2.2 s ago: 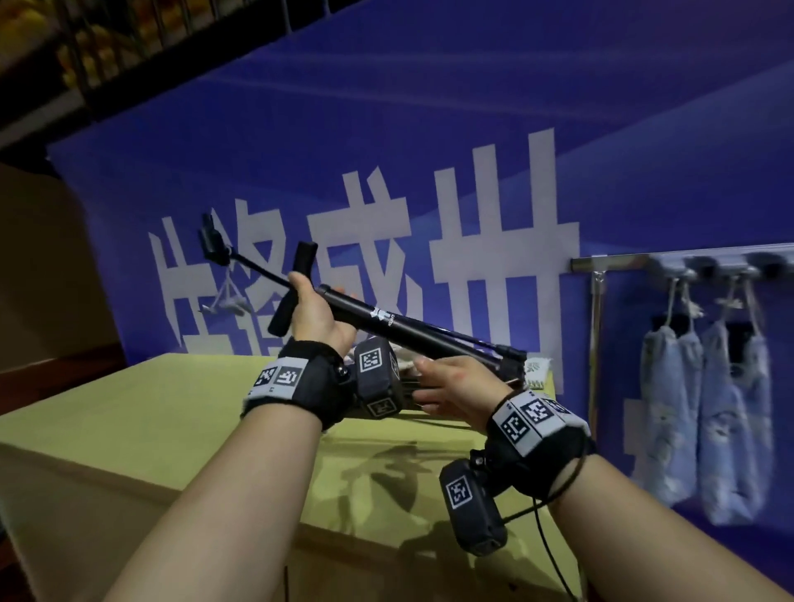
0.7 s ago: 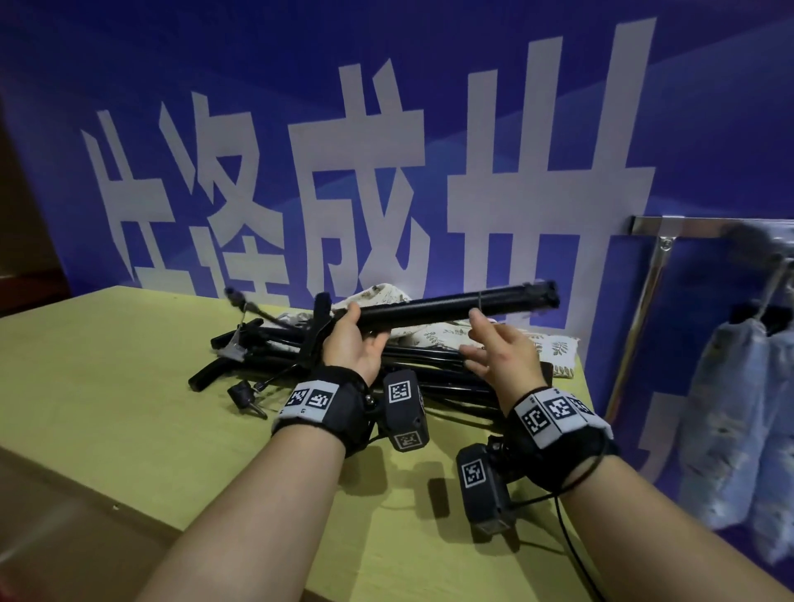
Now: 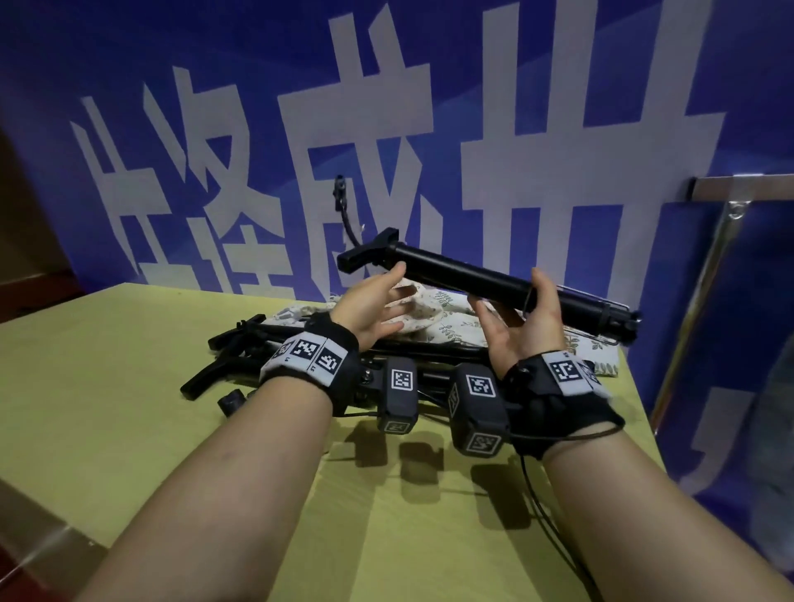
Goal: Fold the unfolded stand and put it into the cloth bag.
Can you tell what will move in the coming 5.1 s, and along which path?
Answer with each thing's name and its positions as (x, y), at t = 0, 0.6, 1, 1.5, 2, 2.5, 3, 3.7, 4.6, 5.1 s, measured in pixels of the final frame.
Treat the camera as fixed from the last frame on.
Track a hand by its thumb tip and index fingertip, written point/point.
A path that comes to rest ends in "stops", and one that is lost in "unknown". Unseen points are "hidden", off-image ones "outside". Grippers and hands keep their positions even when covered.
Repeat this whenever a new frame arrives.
black pump-like folding stand: (496, 285) (507, 286) (529, 267) (622, 262) (660, 276) (593, 335) (660, 374) (593, 373) (665, 360) (543, 303)
cream patterned drawstring cloth bag: (416, 308) (391, 303) (385, 285) (411, 272) (428, 282) (375, 438) (360, 410) (399, 429) (351, 394) (202, 325)
left hand: (405, 268)/(408, 278) (398, 339)/(389, 341) (367, 275)/(366, 260) (393, 197)/(367, 183) (366, 96)/(384, 94) (362, 355)/(350, 361) (409, 483)/(374, 475) (387, 357)/(394, 358) (287, 365)/(310, 360) (168, 243)/(189, 233)
right hand: (523, 267)/(514, 277) (523, 266)/(515, 277) (554, 243)/(537, 258) (657, 223)/(634, 242) (698, 228)/(676, 261) (612, 306)/(587, 323) (696, 348)/(664, 362) (563, 347)/(553, 349) (592, 326)/(582, 335) (473, 269)/(467, 278)

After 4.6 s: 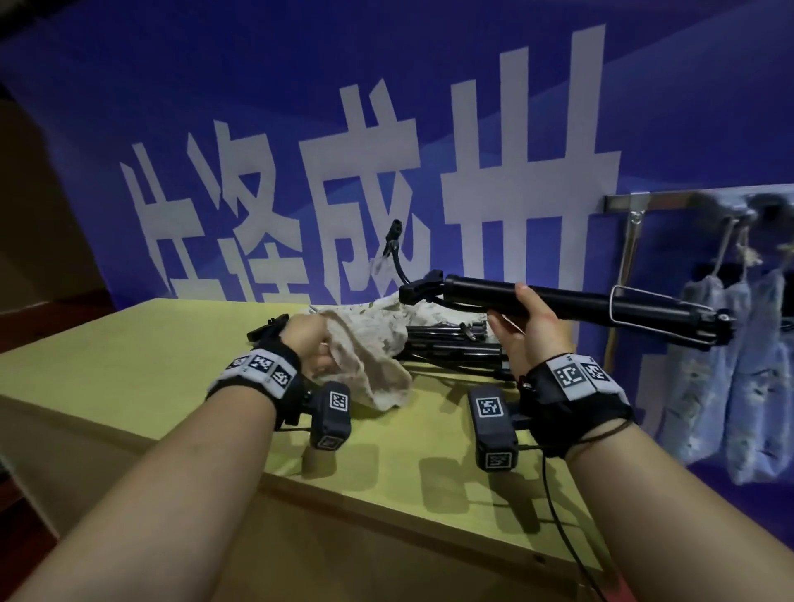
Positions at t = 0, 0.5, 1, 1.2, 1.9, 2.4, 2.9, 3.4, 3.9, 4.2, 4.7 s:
black pump-like folding stand: (558, 304) (485, 274) (542, 302) (525, 303) (504, 290) (511, 296) (486, 307) (488, 299) (477, 317) (473, 317) (452, 313)
cream patterned drawstring cloth bag: (366, 354) (266, 304) (331, 370) (324, 371) (317, 371) (315, 366) stops
left hand: (323, 331)/(337, 330) (248, 248)/(259, 242) (320, 317)/(341, 311) (306, 321)/(326, 294) (298, 322)/(316, 290) (285, 323)/(307, 302) (272, 316)/(298, 297) (272, 322)/(298, 306) (269, 315)/(296, 297) (262, 313)/(287, 295) (286, 317)/(311, 298)
right hand: (514, 285)/(515, 296) (443, 255)/(441, 262) (504, 284)/(499, 299) (494, 286)/(493, 304) (472, 282)/(477, 290) (486, 277)/(481, 295) (460, 289)/(459, 306) (462, 280)/(456, 298) (452, 298)/(447, 315) (446, 302)/(449, 319) (426, 295)/(432, 317)

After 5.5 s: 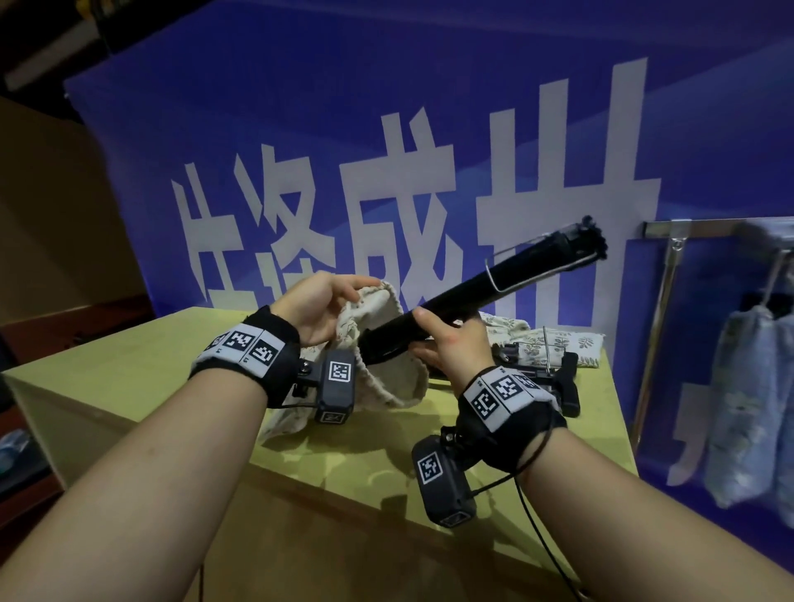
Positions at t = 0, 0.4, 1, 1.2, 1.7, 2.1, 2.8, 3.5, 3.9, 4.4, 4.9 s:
black pump-like folding stand: (471, 294) (458, 241) (423, 298) (430, 303) (439, 287) (425, 306) (410, 315) (436, 303) (460, 306) (491, 296) (514, 284)
cream patterned drawstring cloth bag: (370, 366) (398, 339) (410, 383) (410, 381) (409, 365) (408, 378) (407, 381) (437, 362) (454, 356) (486, 359) (506, 354)
left hand: (354, 307)/(384, 290) (389, 242)/(414, 241) (407, 216)/(428, 244) (414, 246)/(424, 260) (377, 266)/(398, 244) (387, 220)/(411, 243) (392, 194)/(407, 235) (413, 190)/(421, 205) (430, 192)/(442, 199) (461, 191)/(478, 198) (480, 197)/(503, 202)
right hand: (417, 314)/(432, 311) (411, 272)/(436, 263) (415, 255)/(451, 213) (407, 228)/(455, 208) (428, 209)/(451, 201) (413, 244)/(433, 234) (445, 312)/(456, 335) (478, 226)/(460, 233) (505, 219)/(498, 232) (543, 242)/(543, 211) (608, 193)/(603, 184)

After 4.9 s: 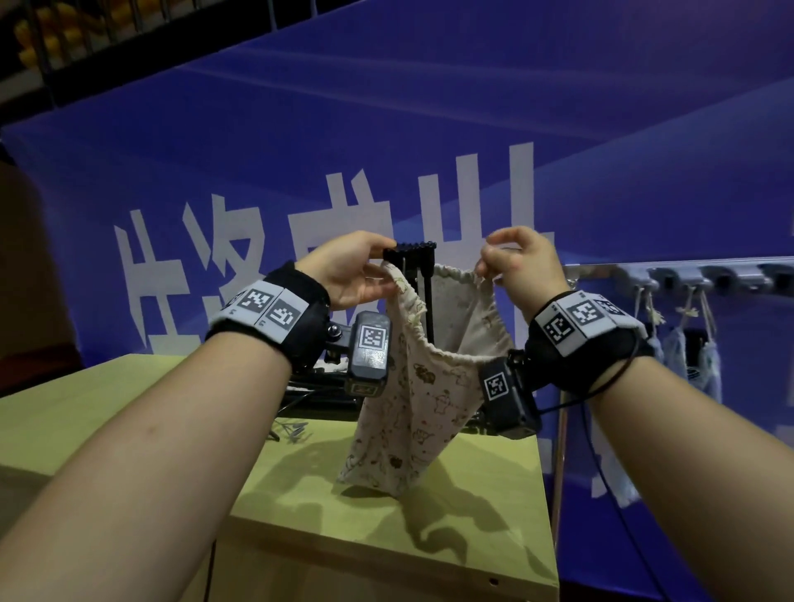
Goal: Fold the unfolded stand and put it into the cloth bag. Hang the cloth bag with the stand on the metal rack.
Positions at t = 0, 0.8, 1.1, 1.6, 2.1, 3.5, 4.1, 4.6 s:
black pump-like folding stand: (426, 320) (439, 263) (454, 264) (461, 262) (465, 268) (497, 274) (525, 292) (558, 247)
cream patterned drawstring cloth bag: (422, 379) (439, 391) (447, 383) (452, 379) (452, 370) (467, 379) (484, 377) (524, 375)
left hand: (395, 252)/(413, 256) (421, 250)/(432, 257) (439, 252)/(440, 262) (448, 249)/(460, 246) (450, 248)/(471, 255) (522, 268)/(507, 269) (557, 295)/(540, 294) (588, 255)/(568, 248)
right hand: (489, 250)/(483, 243) (459, 312)/(471, 305) (496, 264)/(499, 252) (508, 232)/(502, 212) (508, 232)/(497, 213) (556, 245)/(547, 242) (582, 244)/(569, 231) (655, 188)/(652, 172)

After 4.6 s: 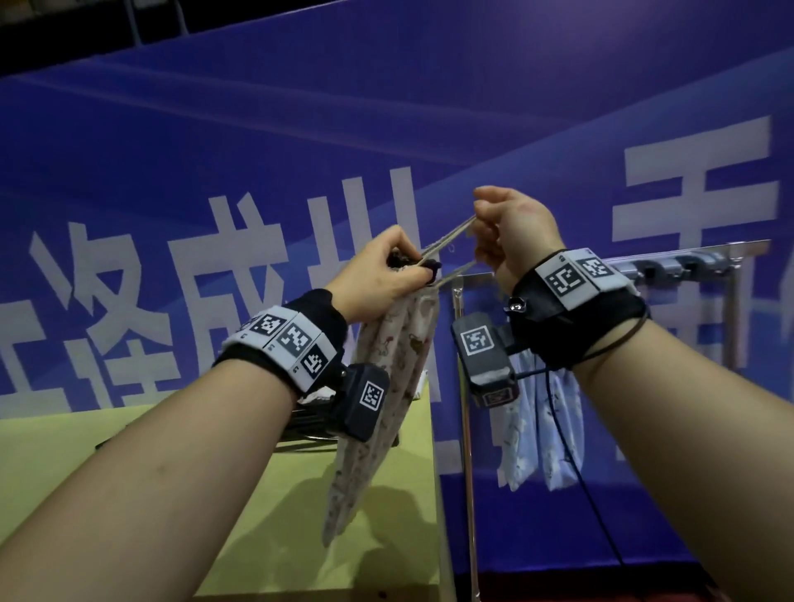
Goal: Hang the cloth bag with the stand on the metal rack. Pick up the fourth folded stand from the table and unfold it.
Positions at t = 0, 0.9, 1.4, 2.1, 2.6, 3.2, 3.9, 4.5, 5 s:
black pump-like folding stand: (409, 263) (532, 340) (515, 365) (573, 353) (617, 358) (616, 331) (587, 326) (580, 325) hidden
cream patterned drawstring cloth bag: (391, 385) (545, 430) (531, 439) (601, 437) (642, 425) (626, 386) (601, 384) (598, 379) (585, 344)
left hand: (435, 268)/(418, 264) (534, 325)/(536, 328) (519, 343)/(525, 343) (569, 311)/(575, 318) (611, 321)/(612, 328) (598, 300)/(601, 308) (576, 291)/(573, 295) (556, 292)/(549, 272) (430, 288)/(417, 277)
right hand: (480, 209)/(472, 196) (560, 288)/(553, 278) (538, 314)/(533, 310) (589, 335)/(591, 351) (635, 317)/(625, 330) (634, 306)/(624, 315) (597, 299)/(595, 313) (587, 292)/(593, 285) (469, 297)/(476, 298)

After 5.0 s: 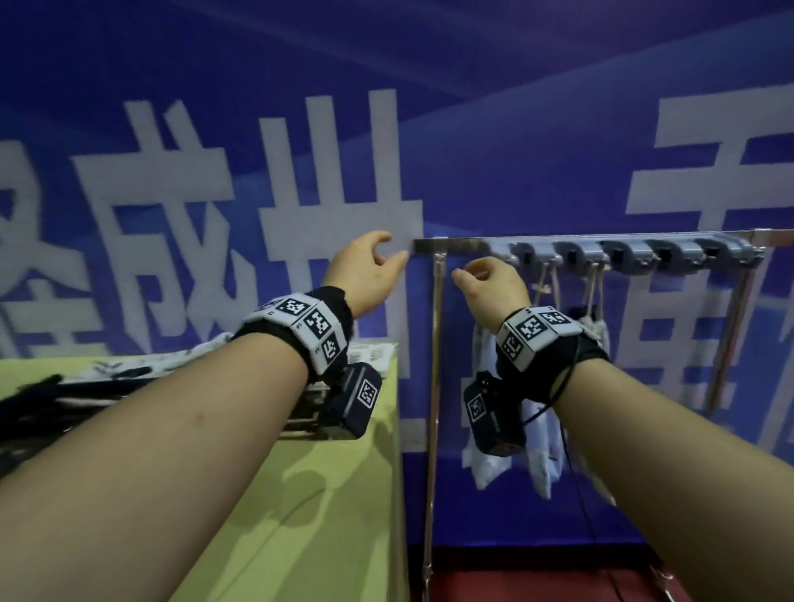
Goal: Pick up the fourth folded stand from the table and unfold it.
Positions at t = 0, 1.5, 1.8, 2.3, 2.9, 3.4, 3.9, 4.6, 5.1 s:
black pump-like folding stand: hidden (156, 417) (122, 415) (88, 425) (62, 426) (67, 417) (82, 406) (74, 413) (72, 398)
left hand: (405, 251)/(390, 235) (152, 389)/(166, 431) (143, 388)/(160, 392) (108, 393)/(126, 397) (100, 394)/(98, 414) (97, 386)/(112, 393) (107, 382)/(130, 380) (122, 380)/(137, 388) (135, 384)/(145, 383)
right hand: (455, 267)/(463, 269) (257, 393)/(253, 397) (257, 385)/(252, 385) (252, 387)/(252, 403) (243, 378)/(285, 349) (252, 356)/(266, 366) (267, 342)/(292, 338) (267, 350)/(271, 358) (260, 365)/(264, 385)

